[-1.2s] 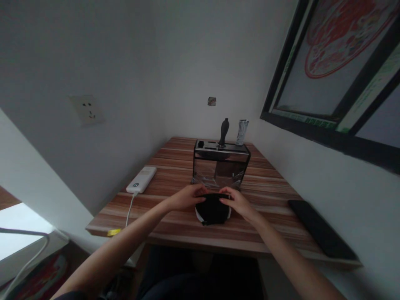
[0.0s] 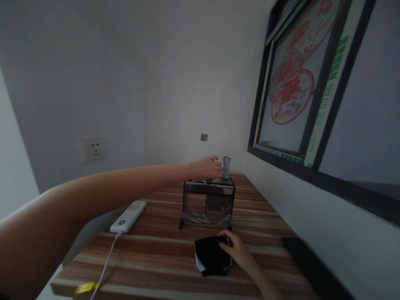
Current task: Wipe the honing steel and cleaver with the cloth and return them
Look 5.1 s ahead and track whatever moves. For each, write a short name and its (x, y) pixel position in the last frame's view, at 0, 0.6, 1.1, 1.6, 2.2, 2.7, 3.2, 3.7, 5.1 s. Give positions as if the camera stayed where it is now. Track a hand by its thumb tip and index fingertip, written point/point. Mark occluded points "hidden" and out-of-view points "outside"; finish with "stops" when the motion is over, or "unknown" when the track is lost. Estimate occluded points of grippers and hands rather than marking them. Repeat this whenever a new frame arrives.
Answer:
black and white cloth: (213, 255) (213, 254) (213, 256) (212, 255) (213, 254) (221, 257) (216, 243) (215, 241) (213, 243)
black-handled honing steel: (210, 178) (210, 179) (209, 178) (208, 160) (205, 127) (212, 204) (217, 235) (214, 229) (220, 233)
left hand: (214, 174)/(216, 179) (210, 174)/(208, 179) (208, 171)/(206, 175) (207, 144)/(204, 149) (201, 111)/(201, 115) (182, 196)/(185, 195) (198, 261)/(196, 268) (207, 261)/(206, 269) (210, 270)/(212, 261)
right hand: (220, 243)/(217, 238) (221, 245)/(217, 238) (221, 245)/(217, 238) (220, 244)/(217, 238) (219, 248)/(217, 238) (225, 245)/(226, 237) (226, 240)/(224, 233) (242, 237)/(218, 233) (209, 248)/(211, 235)

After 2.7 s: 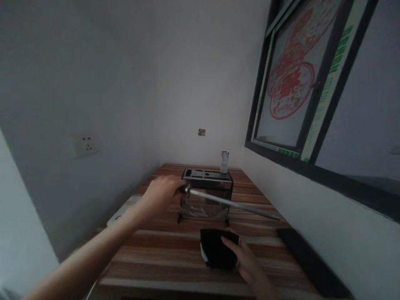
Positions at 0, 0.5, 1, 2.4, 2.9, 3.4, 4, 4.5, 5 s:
black and white cloth: (219, 248) (216, 236) (215, 234) (212, 235) (213, 239) (212, 239) (211, 234) (222, 218) (243, 202)
black-handled honing steel: (211, 197) (215, 227) (213, 222) (219, 226) (220, 230) (221, 231) (219, 226) (215, 229) (220, 229)
left hand: (181, 190)/(184, 189) (198, 252)/(195, 259) (206, 253)/(205, 260) (210, 261)/(211, 252) (208, 264)/(212, 251) (206, 263)/(210, 256) (203, 258)/(207, 250) (203, 254)/(205, 255) (203, 256)/(206, 254)
right hand: (224, 237)/(224, 229) (226, 233)/(223, 225) (241, 229)/(217, 225) (208, 241)/(210, 228) (207, 242)/(209, 230) (208, 242)/(211, 232) (206, 235)/(208, 230) (220, 217)/(221, 213) (243, 197)/(244, 194)

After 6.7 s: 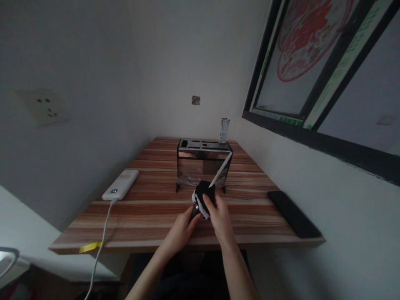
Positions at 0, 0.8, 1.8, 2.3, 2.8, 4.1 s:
black and white cloth: (204, 196) (205, 201) (239, 174) (241, 171) (218, 187) (211, 199)
black-handled honing steel: (207, 191) (211, 193) (215, 198) (215, 198) (210, 195) (212, 195)
right hand: (204, 195)/(202, 194) (199, 201)/(203, 193) (236, 168)/(235, 168) (241, 164)/(239, 165) (214, 183)/(214, 182) (206, 195)/(209, 189)

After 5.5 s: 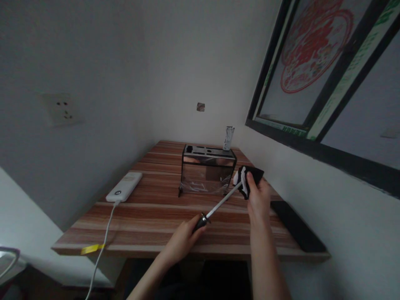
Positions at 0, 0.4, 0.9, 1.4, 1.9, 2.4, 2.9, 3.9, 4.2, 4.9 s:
black and white cloth: (248, 179) (225, 193) (206, 206) (210, 208) (224, 202) (247, 184) (253, 179) (207, 207) (209, 208) (229, 198)
black-handled honing steel: (219, 205) (215, 202) (210, 198) (213, 201) (217, 205) (219, 206) (219, 207) (211, 198) (212, 200) (217, 206)
left hand: (204, 228)/(206, 223) (203, 225)/(204, 223) (202, 222)/(206, 212) (203, 224)/(207, 218) (204, 227)/(206, 223) (204, 228)/(207, 222) (204, 228)/(206, 223) (203, 223)/(206, 213) (203, 224)/(207, 216) (204, 227)/(206, 223)
right hand: (248, 173)/(244, 175) (222, 189)/(220, 191) (201, 206)/(204, 200) (205, 206)/(207, 202) (221, 197)/(220, 196) (244, 178)/(243, 179) (253, 173)/(250, 173) (202, 208)/(205, 201) (204, 207)/(206, 202) (225, 193)/(224, 192)

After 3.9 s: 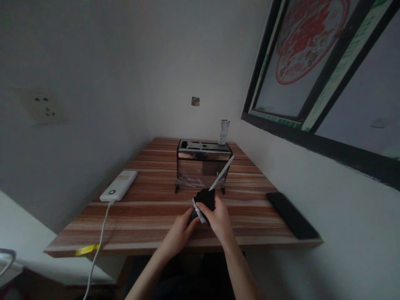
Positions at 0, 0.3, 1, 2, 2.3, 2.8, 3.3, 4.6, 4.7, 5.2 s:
black and white cloth: (204, 202) (205, 203) (225, 192) (242, 178) (217, 191) (205, 205) (212, 205) (250, 179) (245, 181) (214, 199)
black-handled honing steel: (207, 193) (209, 195) (214, 200) (214, 202) (211, 196) (210, 194) (214, 199) (217, 203) (217, 203) (212, 198)
left hand: (200, 218)/(203, 208) (200, 219)/(203, 211) (201, 222)/(203, 217) (201, 223)/(203, 219) (200, 219)/(202, 215) (200, 219)/(203, 209) (201, 221)/(204, 217) (202, 224)/(204, 221) (202, 224)/(204, 221) (200, 220)/(203, 217)
right hand: (199, 203)/(202, 196) (200, 202)/(202, 197) (220, 187)/(220, 187) (240, 172)/(236, 175) (213, 188)/(212, 188) (201, 203)/(203, 198) (207, 202)/(209, 198) (249, 173)/(245, 173) (243, 176)/(240, 177) (208, 197)/(210, 191)

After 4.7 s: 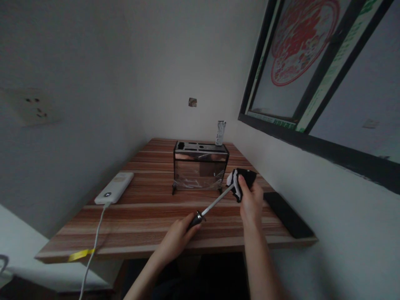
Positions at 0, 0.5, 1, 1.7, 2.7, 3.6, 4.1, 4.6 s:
black and white cloth: (241, 182) (211, 200) (205, 206) (225, 193) (228, 185) (206, 208) (225, 195) (246, 180)
right hand: (240, 176)/(237, 177) (205, 198)/(207, 192) (199, 205)/(202, 197) (221, 190)/(221, 188) (226, 180)/(223, 181) (201, 205)/(203, 200) (220, 191)/(221, 190) (243, 174)/(242, 174)

